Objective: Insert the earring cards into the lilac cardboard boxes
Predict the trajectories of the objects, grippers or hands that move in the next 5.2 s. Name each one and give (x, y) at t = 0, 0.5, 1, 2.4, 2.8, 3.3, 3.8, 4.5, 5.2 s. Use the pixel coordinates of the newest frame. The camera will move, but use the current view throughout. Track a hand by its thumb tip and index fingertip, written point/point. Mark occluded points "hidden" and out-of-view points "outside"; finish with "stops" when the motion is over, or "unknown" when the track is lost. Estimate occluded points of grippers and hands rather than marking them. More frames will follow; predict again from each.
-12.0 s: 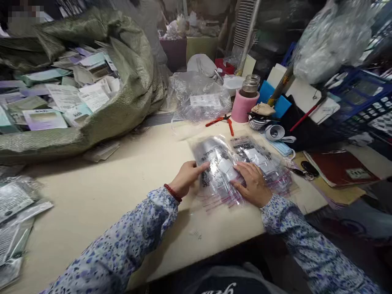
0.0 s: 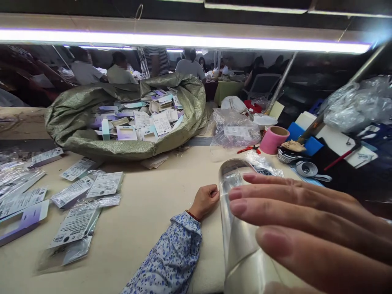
clear glass jar: (251, 229) (272, 232) (303, 248) (282, 126) stops
white earring cards: (154, 162) (154, 162) (154, 162) (154, 162) (154, 162) (154, 162) (154, 162) (156, 161) (204, 154)

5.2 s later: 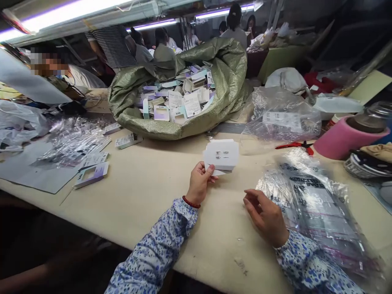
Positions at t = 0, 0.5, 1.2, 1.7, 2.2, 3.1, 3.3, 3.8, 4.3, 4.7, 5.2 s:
stack of clear zip bags: (315, 208) (315, 208) (315, 208) (315, 208) (315, 208) (315, 208) (315, 208) (315, 208) (315, 208) (315, 208) (284, 183)
white earring cards: (221, 156) (246, 173) (246, 175) (246, 175) (245, 176) (246, 176) (245, 176) (248, 188) (329, 201) (358, 202) (358, 202)
left hand: (217, 165)/(211, 167) (222, 174)/(218, 180) (223, 174)/(218, 179) (223, 174)/(218, 179) (223, 175)/(218, 179) (224, 176)/(220, 180) (224, 175)/(220, 180) (235, 194)/(234, 196) (233, 189)/(233, 194) (237, 192)/(234, 196) (235, 193)/(232, 196)
right hand: (247, 201)/(246, 193) (263, 181)/(262, 175) (266, 180)/(265, 178) (265, 181)/(264, 178) (265, 181)/(263, 179) (264, 181)/(263, 180) (264, 181)/(263, 178) (262, 186)/(260, 182) (357, 210)/(361, 207) (387, 241)/(387, 234) (271, 211)/(288, 189)

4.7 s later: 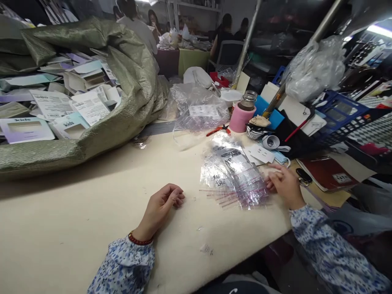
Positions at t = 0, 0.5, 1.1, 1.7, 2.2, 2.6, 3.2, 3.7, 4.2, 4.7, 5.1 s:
stack of clear zip bags: (234, 174) (215, 162) (212, 157) (220, 159) stops
green woven sack of boxes: (77, 98) (77, 98) (77, 98) (77, 98) (77, 98) (43, 96) (41, 61) (32, 78) (19, 100) stops
left hand: (182, 189)/(182, 194) (180, 190)/(181, 195) (181, 191)/(182, 196) (180, 193)/(180, 197) (122, 150)/(100, 127) (126, 155)/(130, 154) (86, 100)/(75, 95) unknown
right hand: (269, 170)/(269, 166) (217, 188)/(222, 165) (215, 181)/(219, 160) (183, 196)/(176, 192) (161, 201)/(168, 204) (162, 199)/(168, 204) (164, 197)/(170, 203) (164, 198)/(168, 203) (175, 191)/(176, 194) (172, 194)/(178, 198) (177, 188)/(177, 197)

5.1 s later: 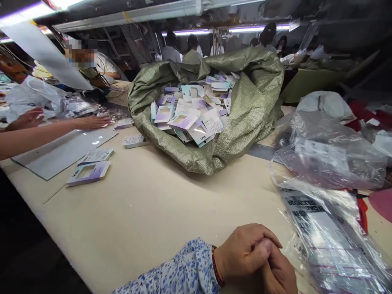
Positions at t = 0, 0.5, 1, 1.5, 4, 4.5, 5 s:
large crumpled clear plastic bag: (331, 154) (331, 154) (331, 154) (331, 154) (360, 121) outside (332, 141)
left hand: (272, 246)/(284, 250) (272, 249)/(277, 250) (267, 232)/(277, 247) (266, 228)/(270, 248) (260, 225)/(270, 231) stops
right hand: (256, 246)/(247, 252) (254, 246)/(242, 246) (257, 236)/(246, 248) (255, 239)/(243, 241) (383, 128)/(383, 127) outside (316, 160)/(316, 160)

